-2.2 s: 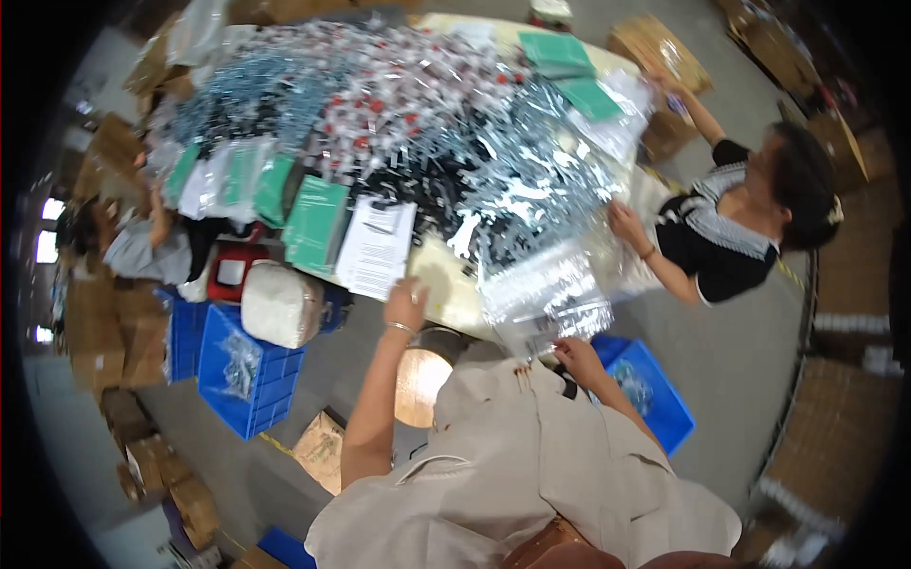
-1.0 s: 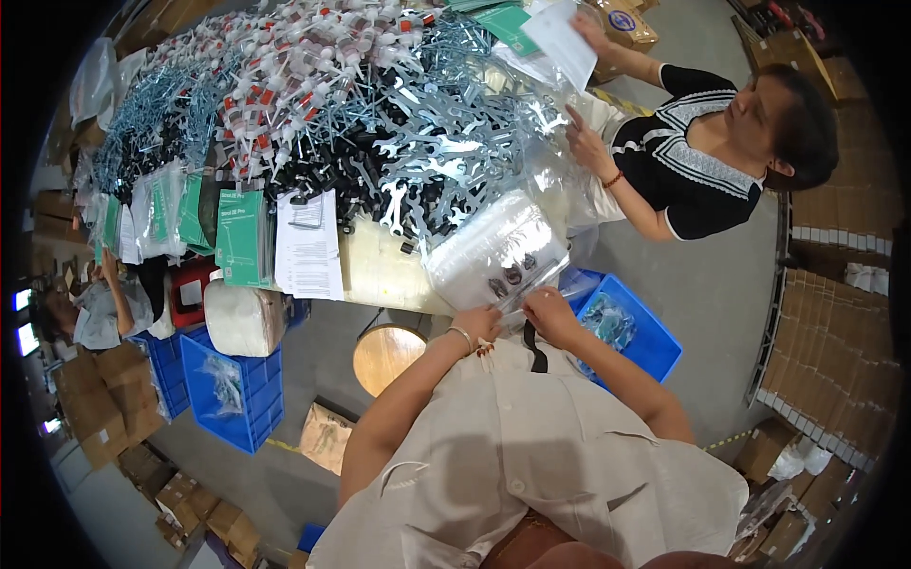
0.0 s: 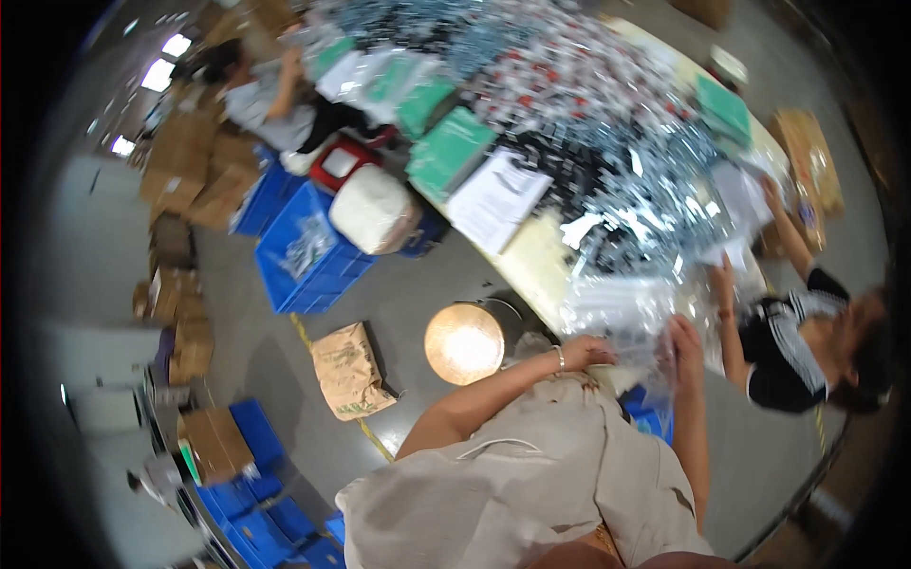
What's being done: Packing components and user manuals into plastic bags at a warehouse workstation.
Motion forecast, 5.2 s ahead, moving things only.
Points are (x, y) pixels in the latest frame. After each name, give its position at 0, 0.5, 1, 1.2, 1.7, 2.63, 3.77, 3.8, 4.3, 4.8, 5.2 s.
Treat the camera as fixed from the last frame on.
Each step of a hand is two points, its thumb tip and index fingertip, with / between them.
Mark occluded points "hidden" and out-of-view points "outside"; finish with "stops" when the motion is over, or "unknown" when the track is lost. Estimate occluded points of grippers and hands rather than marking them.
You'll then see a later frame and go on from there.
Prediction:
clear plastic bag: (633, 346) (554, 302) (541, 311) (556, 319) (538, 310) (536, 356) (375, 354) (373, 349) (439, 321) (415, 344) (400, 348)
round wooden stool: (464, 343) (464, 343) (464, 343) (464, 343) (464, 343) (464, 343) (480, 348) (476, 351) (493, 391) stops
left hand: (608, 362)/(613, 356) (497, 275)/(496, 287) (468, 275)/(466, 286) (476, 290)/(475, 295) (455, 301)/(458, 296) (520, 366)/(524, 342) (360, 369)/(366, 371) (367, 359)/(373, 362) (421, 333)/(426, 336) (417, 367)/(419, 363) (396, 378)/(397, 373)
right hand: (674, 324)/(670, 326) (637, 252)/(597, 260) (618, 291)/(612, 292) (628, 306)/(628, 303) (628, 277)/(624, 276) (542, 357)/(532, 348) (496, 353)/(515, 346) (499, 356)/(517, 349) (523, 408)/(528, 408) (494, 307)/(492, 297) (480, 323)/(479, 321)

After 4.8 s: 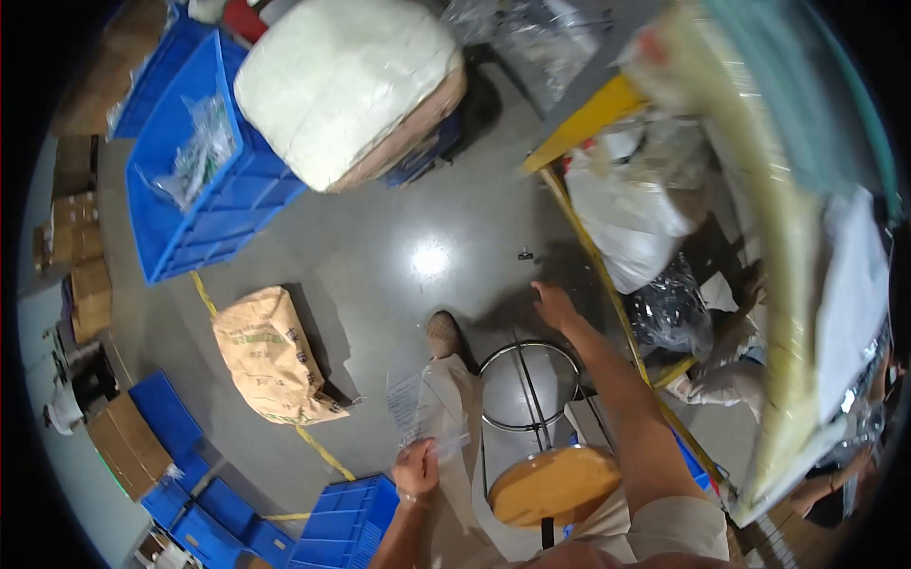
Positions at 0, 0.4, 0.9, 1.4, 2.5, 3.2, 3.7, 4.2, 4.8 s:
clear plastic bag: (424, 413) (389, 422) (460, 392) (563, 397) (491, 345) (525, 351) (551, 335) (556, 267) (542, 340)
small black plastic part: (525, 256) hidden hidden hidden hidden (504, 230) (605, 319) hidden hidden
left hand: (429, 453)/(431, 444) (388, 474)/(389, 464) (460, 418)/(457, 412) (541, 413)/(538, 406) (502, 384)/(504, 385) (549, 388)/(548, 388) (556, 353)/(553, 357) (561, 285)/(560, 282) (562, 344)/(556, 341)
right hand: (537, 303)/(535, 283) (490, 305)/(487, 300) (582, 424)/(592, 416) (582, 359)/(593, 354) (519, 165)/(520, 162) (503, 240)/(504, 231) (601, 318)/(597, 315) (638, 347)/(634, 351) (643, 275)/(639, 275)

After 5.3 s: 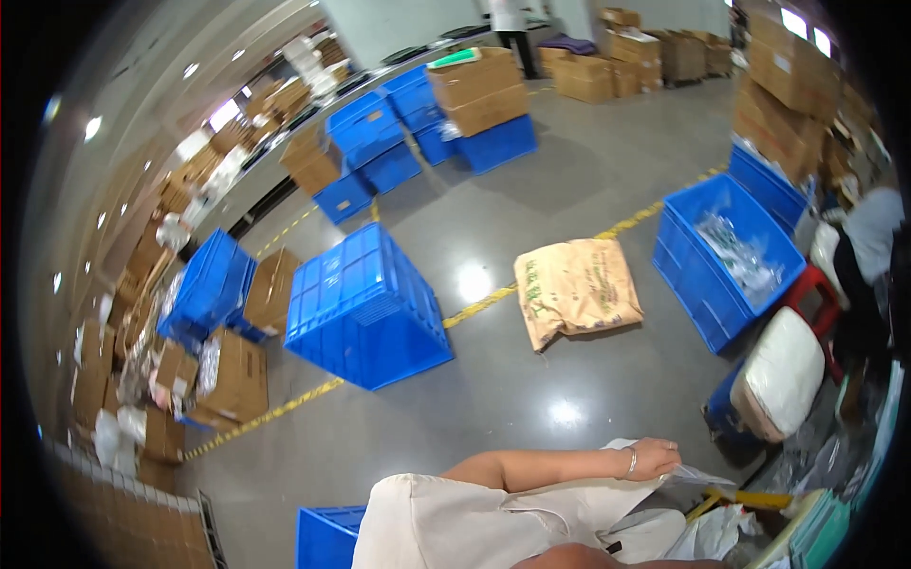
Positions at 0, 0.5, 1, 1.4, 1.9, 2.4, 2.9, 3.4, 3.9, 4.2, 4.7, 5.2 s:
clear plastic bag: (686, 472) (606, 390) (617, 438) (636, 472) (616, 470) (625, 477) (619, 476) (620, 476) (625, 480) (654, 488) (688, 517) outside
left hand: (673, 467)/(673, 465) (649, 442)/(649, 436) (641, 497)/(643, 488) (634, 526)/(653, 508) (633, 515)/(645, 496) (637, 504)/(638, 502) (635, 508)/(631, 503) (629, 514)/(625, 510) (637, 520)/(631, 513) (643, 521)/(645, 517) (644, 519)/(666, 536) outside
right hand: (663, 560)/(662, 559) (689, 475)/(682, 477) (653, 489)/(639, 501) (648, 519)/(640, 523) (646, 503)/(643, 510) (645, 501)/(643, 511) (638, 507)/(629, 518) (635, 513)/(623, 519) (638, 526)/(628, 529) (635, 540)/(623, 545) outside outside

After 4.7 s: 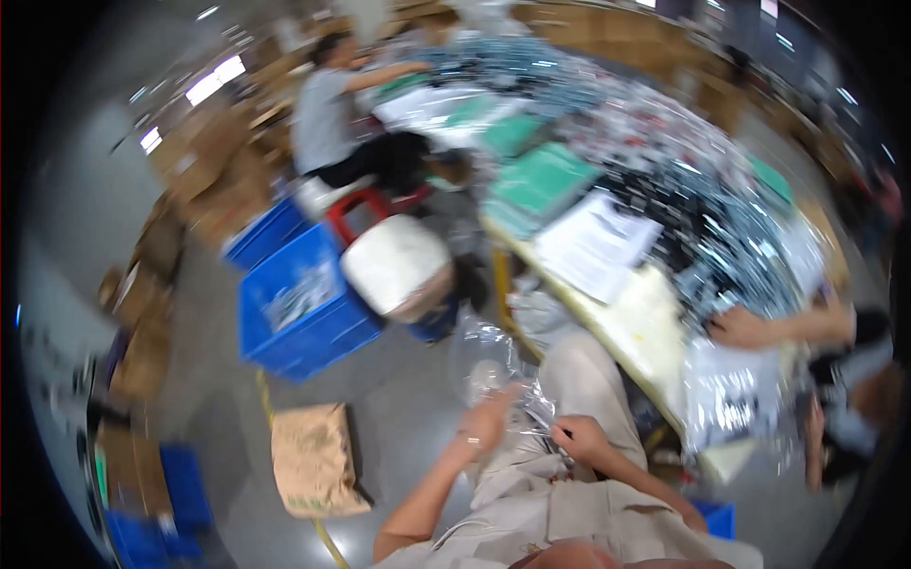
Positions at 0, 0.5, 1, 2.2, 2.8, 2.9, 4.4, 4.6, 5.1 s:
clear plastic bag: (497, 370) (550, 362) (591, 389) (601, 401) (611, 410) (607, 408) (594, 393) (591, 412) (582, 426)
white printed instruction sheet: (596, 245) (596, 245) (596, 245) (596, 245) (596, 245) (596, 245) (625, 274) (595, 335) (574, 363)
left hand: (498, 415)/(516, 387) (540, 412)/(578, 394) (559, 379)/(593, 363) (573, 394)/(603, 375) (580, 384)/(612, 369) (578, 385)/(608, 367) (569, 326)/(593, 343) (558, 312)/(586, 329) (548, 353)/(556, 357)
right hand: (557, 429)/(564, 433) (579, 429)/(587, 422) (642, 325)/(650, 319) (669, 325)/(667, 314) (741, 365)/(740, 355) (728, 361)/(727, 349) (676, 270)/(670, 274) (649, 342)/(643, 343) (540, 227)/(552, 201)

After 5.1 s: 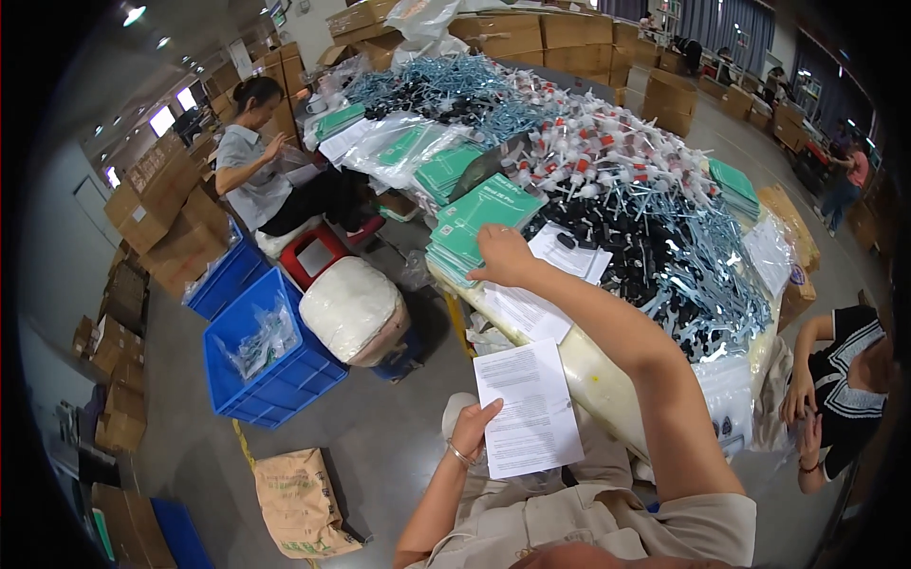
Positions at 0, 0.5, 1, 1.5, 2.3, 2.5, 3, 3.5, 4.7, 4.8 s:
clear plastic bag: (541, 470) (534, 482) (529, 471) (525, 484) (466, 401) (484, 409) (534, 433) (530, 443) stops
white printed instruction sheet: (527, 407) (531, 408) (551, 411) (560, 414) (549, 444) (542, 447) (541, 419) (539, 431) (530, 431) (530, 433)
green user manual: (484, 220) (477, 238) (557, 402) (559, 409) (547, 438) (539, 441) (529, 412) (530, 425) (520, 426) (520, 427)
left hand: (497, 403)/(507, 404) (501, 399)/(511, 403) (521, 396)/(529, 394) (499, 410)/(504, 408) (506, 447)/(524, 406) (525, 450)/(539, 405) (541, 449)/(552, 404) (528, 451)/(536, 407) stops
right hand: (474, 274)/(484, 243) (513, 242)/(512, 244) (620, 426)/(615, 414) (595, 432)/(582, 434) (587, 433)/(581, 443) (571, 438)/(567, 450) (577, 421)/(568, 417) (688, 315)/(690, 312) (637, 301)/(629, 308) (626, 302)/(621, 305)

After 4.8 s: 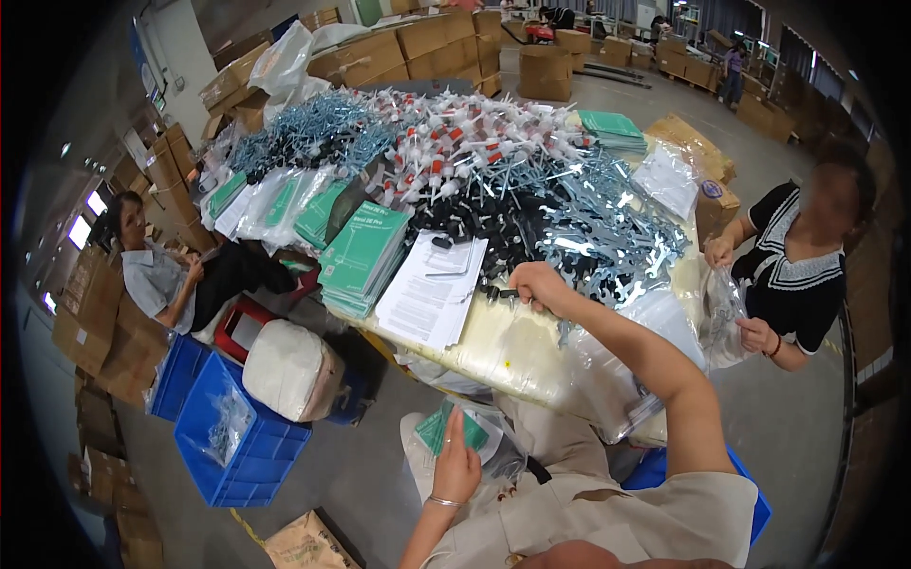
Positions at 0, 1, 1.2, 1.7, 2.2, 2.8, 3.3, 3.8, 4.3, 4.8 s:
clear plastic bag: (470, 441) (466, 438) (461, 439) (465, 425) (454, 408) (471, 426) (483, 407) (500, 403) (500, 397) (499, 406)
white printed instruction sheet: (458, 434) (456, 432) (453, 432) hidden hidden hidden (477, 393) (502, 395) hidden hidden
green user manual: (451, 431) (449, 430) (446, 431) (444, 413) (448, 409) (468, 429) (461, 390) (481, 392) (475, 383) (469, 375)
handful of black plastic parts: (518, 294) (493, 268) (498, 265) (490, 426) (480, 416) (464, 428) hidden hidden hidden hidden
left hand: (467, 452)/(457, 413) (463, 452)/(453, 414) (459, 453)/(447, 414) (454, 436)/(440, 393) (497, 446)/(491, 399) (438, 443)/(429, 389) (458, 432)/(453, 350) (507, 421)/(511, 367) (484, 406)/(485, 361) (475, 398)/(475, 349)
right hand: (516, 280)/(514, 284) (500, 275)/(499, 271) (498, 272)/(501, 264) (474, 415)/(472, 421) (484, 405)/(474, 407) (542, 392)/(518, 393) (588, 273)/(585, 263) (574, 244)/(572, 241) (556, 184)/(555, 180) (582, 178)/(584, 172)

